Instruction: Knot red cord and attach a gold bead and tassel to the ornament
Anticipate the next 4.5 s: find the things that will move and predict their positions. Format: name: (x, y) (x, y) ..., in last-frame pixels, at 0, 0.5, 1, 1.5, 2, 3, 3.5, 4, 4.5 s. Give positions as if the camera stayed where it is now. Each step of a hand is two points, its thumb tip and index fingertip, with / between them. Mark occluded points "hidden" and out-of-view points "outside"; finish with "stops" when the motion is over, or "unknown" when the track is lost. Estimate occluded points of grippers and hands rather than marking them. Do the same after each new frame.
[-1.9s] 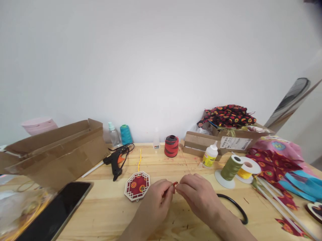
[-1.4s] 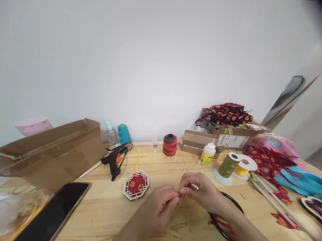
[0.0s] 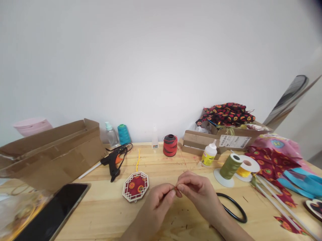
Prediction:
small red patterned fabric piece: (177, 191) (177, 191) (176, 189) (177, 190) (172, 183) (176, 186) (174, 182) (162, 173) (156, 170)
black scissors: (223, 204) (223, 204) (223, 204) (223, 204) (223, 204) (223, 204) (217, 208) (224, 187) (197, 195)
left hand: (175, 190)/(180, 199) (175, 189)/(180, 199) (176, 189)/(181, 202) (175, 188)/(180, 197) (170, 182)/(176, 192) (175, 186)/(181, 196) (172, 185)/(177, 188) (160, 177)/(165, 178) (152, 172)/(161, 174)
right hand: (177, 185)/(177, 195) (179, 186)/(175, 193) (179, 185)/(175, 191) (188, 171)/(186, 169) (181, 185)/(176, 186) (186, 181)/(185, 185) (241, 227)/(226, 205) (222, 203)/(218, 178) (198, 213)/(192, 187)

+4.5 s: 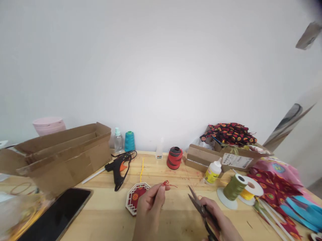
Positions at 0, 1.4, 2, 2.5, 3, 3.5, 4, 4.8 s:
small red patterned fabric piece: (166, 183) (168, 187) (177, 194) (182, 199) (182, 197) (184, 203) (184, 201) (185, 204)
black scissors: (205, 215) (219, 219) (234, 225) stops
left hand: (163, 185)/(170, 187) (166, 190)/(171, 190) (176, 196)/(181, 200) (185, 200)/(189, 205) (180, 197)/(187, 205) (187, 202)/(189, 222) (185, 200)/(190, 215) (185, 204)/(187, 223)
right hand: (205, 235)/(200, 205) (214, 224)/(212, 206) (185, 200)/(182, 188) (187, 203)/(182, 207) (190, 197)/(186, 199) (187, 202)/(185, 206) (190, 199)/(187, 202) (191, 201)/(190, 207)

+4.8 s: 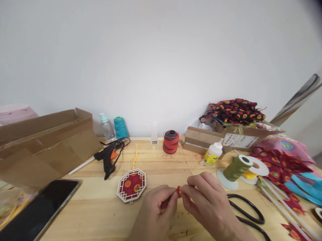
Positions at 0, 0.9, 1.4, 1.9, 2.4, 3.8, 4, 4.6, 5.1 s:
small red patterned fabric piece: (179, 191) (178, 191) (177, 191) (178, 189) (180, 192) (180, 194) (178, 190) (177, 191) (183, 199)
left hand: (178, 191)/(180, 210) (178, 191)/(177, 210) (177, 191)/(176, 210) (177, 191)/(178, 208) (179, 190)/(184, 208) (176, 192)/(179, 210) (175, 189)/(180, 201) (175, 192)/(178, 208) (181, 194)/(183, 213)
right hand: (185, 188)/(184, 194) (184, 190)/(183, 195) (184, 188)/(183, 195) (182, 190)/(178, 193) (185, 193)/(183, 197) (185, 195)/(184, 201) (187, 186)/(188, 194) (182, 203)/(173, 199) (191, 211)/(187, 206)

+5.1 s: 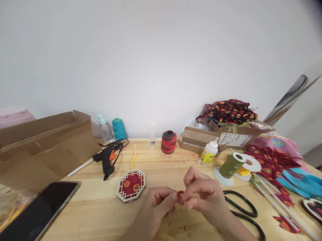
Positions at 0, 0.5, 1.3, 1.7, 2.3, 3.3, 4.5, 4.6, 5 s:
small red patterned fabric piece: (180, 195) (177, 193) (178, 195) (178, 191) (179, 190) (179, 190) (176, 184) stops
left hand: (179, 191)/(180, 209) (175, 190)/(176, 211) (177, 192)/(181, 209) (178, 190)/(182, 206) (179, 190)/(183, 207) (180, 188)/(183, 207) (175, 185)/(180, 198) (176, 185)/(182, 195) (176, 185)/(183, 193)
right hand: (188, 205)/(184, 201) (183, 194)/(178, 196) (184, 195)/(180, 199) (185, 187)/(182, 193) (186, 186)/(184, 194) (184, 187)/(185, 198) (183, 186)/(179, 185) (182, 185)/(179, 184) (182, 187)/(177, 187)

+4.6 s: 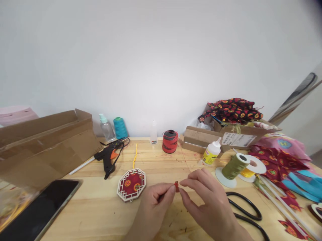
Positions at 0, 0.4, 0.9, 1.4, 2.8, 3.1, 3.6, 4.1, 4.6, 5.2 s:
left hand: (177, 185)/(183, 196) (177, 186)/(184, 194) (177, 188)/(183, 200) (178, 188)/(183, 203) (176, 186)/(179, 202) (174, 187)/(181, 192) (175, 189)/(179, 203) (175, 187)/(179, 200) (171, 186)/(173, 196) (175, 188)/(176, 201)
right hand: (184, 186)/(180, 185) (183, 188)/(178, 188) (183, 187)/(178, 188) (182, 186)/(181, 194) (183, 188)/(184, 196) (185, 189)/(184, 193) (181, 186)/(178, 191) (182, 187)/(178, 194) (183, 184)/(178, 185) (185, 188)/(185, 194)

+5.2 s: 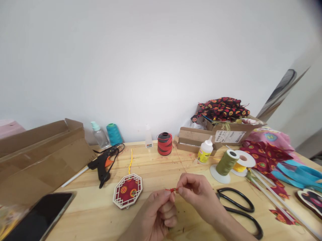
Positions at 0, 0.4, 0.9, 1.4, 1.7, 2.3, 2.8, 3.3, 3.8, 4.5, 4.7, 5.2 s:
left hand: (169, 190)/(171, 203) (173, 195)/(172, 208) (166, 192)/(165, 201) (169, 192)/(170, 202) (167, 191)/(168, 198) (167, 189)/(168, 197) (169, 191)/(168, 199) (168, 190)/(171, 199) (169, 190)/(171, 200) (170, 190)/(175, 201) (174, 192)/(174, 212) (173, 193)/(177, 210)
right hand: (179, 189)/(180, 195) (184, 193)/(183, 196) (178, 187)/(179, 193) (183, 190)/(182, 196) (179, 187)/(178, 193) (179, 186)/(177, 192) (180, 185)/(178, 194) (180, 185)/(178, 190) (179, 186)/(177, 194) (181, 187)/(176, 189) (180, 188)/(178, 192) (180, 187)/(178, 194)

